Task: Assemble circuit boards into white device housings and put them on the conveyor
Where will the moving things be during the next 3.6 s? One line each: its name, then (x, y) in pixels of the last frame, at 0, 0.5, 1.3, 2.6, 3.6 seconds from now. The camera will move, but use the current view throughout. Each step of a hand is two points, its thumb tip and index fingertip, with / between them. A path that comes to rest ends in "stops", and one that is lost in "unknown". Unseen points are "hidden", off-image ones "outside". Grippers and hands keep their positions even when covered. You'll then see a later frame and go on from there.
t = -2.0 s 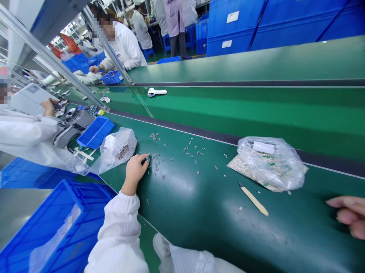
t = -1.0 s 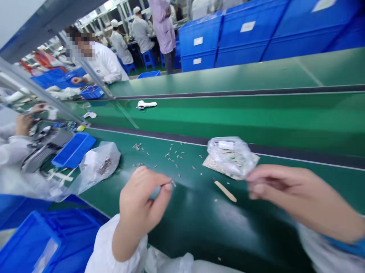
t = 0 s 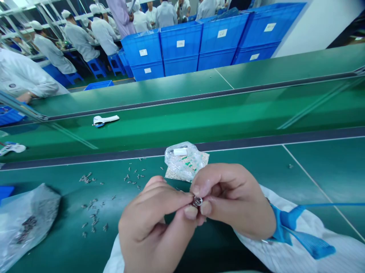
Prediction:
tangled small metal springs: (197, 201) (196, 196) (194, 198) (194, 197) (186, 198)
left hand: (191, 199)/(202, 205) (193, 197)/(200, 192) (185, 188)/(188, 200) (184, 199)/(191, 205) (171, 202)/(181, 204)
right hand: (195, 208)/(205, 197) (194, 210)/(203, 194) (189, 200)/(197, 198) (195, 192)/(192, 197) (187, 206)/(196, 193)

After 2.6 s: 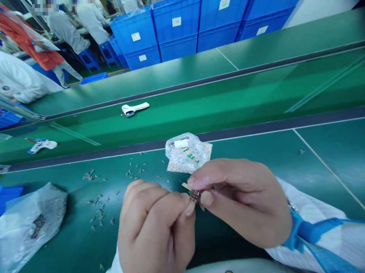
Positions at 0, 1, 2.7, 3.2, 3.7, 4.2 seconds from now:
tangled small metal springs: (195, 196) (187, 197) (189, 195) (190, 197) (192, 189) (192, 193)
left hand: (184, 198)/(193, 205) (171, 200)/(181, 204) unknown
right hand: (197, 190)/(193, 198) (187, 207)/(198, 192) (189, 191)/(193, 196) (194, 194)/(202, 205) (195, 185)/(211, 206) (193, 182)/(200, 187)

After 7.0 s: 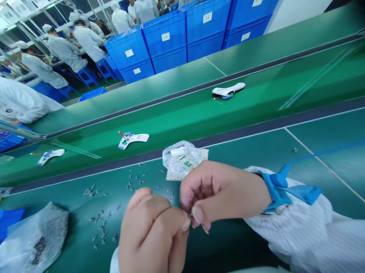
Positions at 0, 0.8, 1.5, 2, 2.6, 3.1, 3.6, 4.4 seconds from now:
tangled small metal springs: (190, 217) (176, 194) hidden hidden hidden hidden hidden hidden
white housing with circuit board: (228, 91) (228, 91) (228, 91) (279, 61) hidden (203, 148) (208, 171) (203, 167)
left hand: (172, 213)/(182, 220) (166, 184)/(172, 198) (207, 191)/(210, 188) unknown
right hand: (188, 218)/(189, 214) (194, 184)/(195, 195) (236, 135)/(234, 132) (248, 76)/(251, 73) (221, 123)/(221, 133) (193, 152)/(184, 149) (201, 157)/(190, 140) (200, 143)/(200, 149)

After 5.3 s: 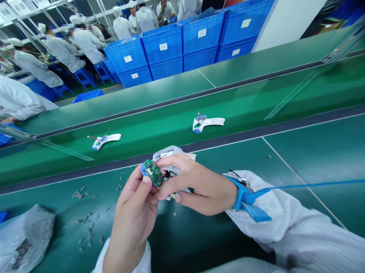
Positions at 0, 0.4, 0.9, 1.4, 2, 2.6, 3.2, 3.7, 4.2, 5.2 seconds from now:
white housing with circuit board: (165, 176) (165, 175) hidden hidden (216, 192) (212, 196) (207, 197) (213, 130) (257, 90) (257, 90)
white housing with circuit board: (208, 123) (208, 123) (208, 123) (208, 123) (208, 123) (208, 123) (208, 123) (208, 123) (289, 95) (225, 141)
left hand: (152, 171)/(156, 162) (151, 172)/(155, 163) (154, 167)/(157, 162) (157, 171)/(154, 158) (181, 195)/(177, 169) (186, 196)/(182, 166) (190, 200)/(185, 173) (191, 189)/(174, 156) (187, 172)/(186, 163) (199, 169)/(190, 146)
right hand: (174, 196)/(161, 200) (173, 190)/(174, 199) (180, 198)/(182, 200) (182, 172)/(189, 188) (193, 178)/(201, 196) (197, 180)/(206, 196) (199, 184)/(213, 201) (202, 115)/(198, 122) (263, 103)/(266, 100) (233, 171)/(229, 177)

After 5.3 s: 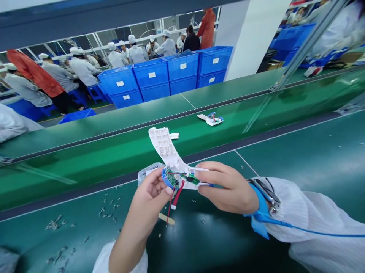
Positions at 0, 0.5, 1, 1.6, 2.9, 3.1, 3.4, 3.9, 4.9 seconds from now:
white housing with circuit board: (177, 165) (186, 198) (188, 209) (184, 218) (153, 226) (149, 228) (151, 237) (151, 241) (180, 188)
left hand: (173, 182)/(170, 166) (178, 211)/(166, 183) (182, 213)/(171, 190) (162, 209)/(164, 192) (153, 227)/(145, 212) (140, 212)/(140, 201) (147, 222)/(149, 200) (148, 224)/(152, 202) (176, 207)/(163, 178)
right hand: (202, 188)/(201, 195) (200, 176)/(202, 180) (194, 169)/(196, 179) (192, 173)/(194, 183) (156, 196)/(158, 202) (154, 203)/(157, 213) (158, 208)/(164, 226) (162, 212)/(169, 230) (179, 166)/(181, 174)

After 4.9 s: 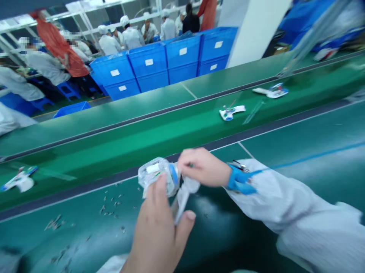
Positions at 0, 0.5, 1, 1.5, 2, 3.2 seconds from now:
white housing with circuit board: (184, 188) (224, 100) stops
white housing with circuit board: (232, 112) (239, 106) (208, 138) (163, 221) (167, 243) (124, 251)
right hand: (181, 162)/(183, 170) (227, 111)/(231, 109) (220, 146)/(222, 148) (206, 205)/(212, 217) (201, 218)/(210, 229) (208, 215)/(207, 216)

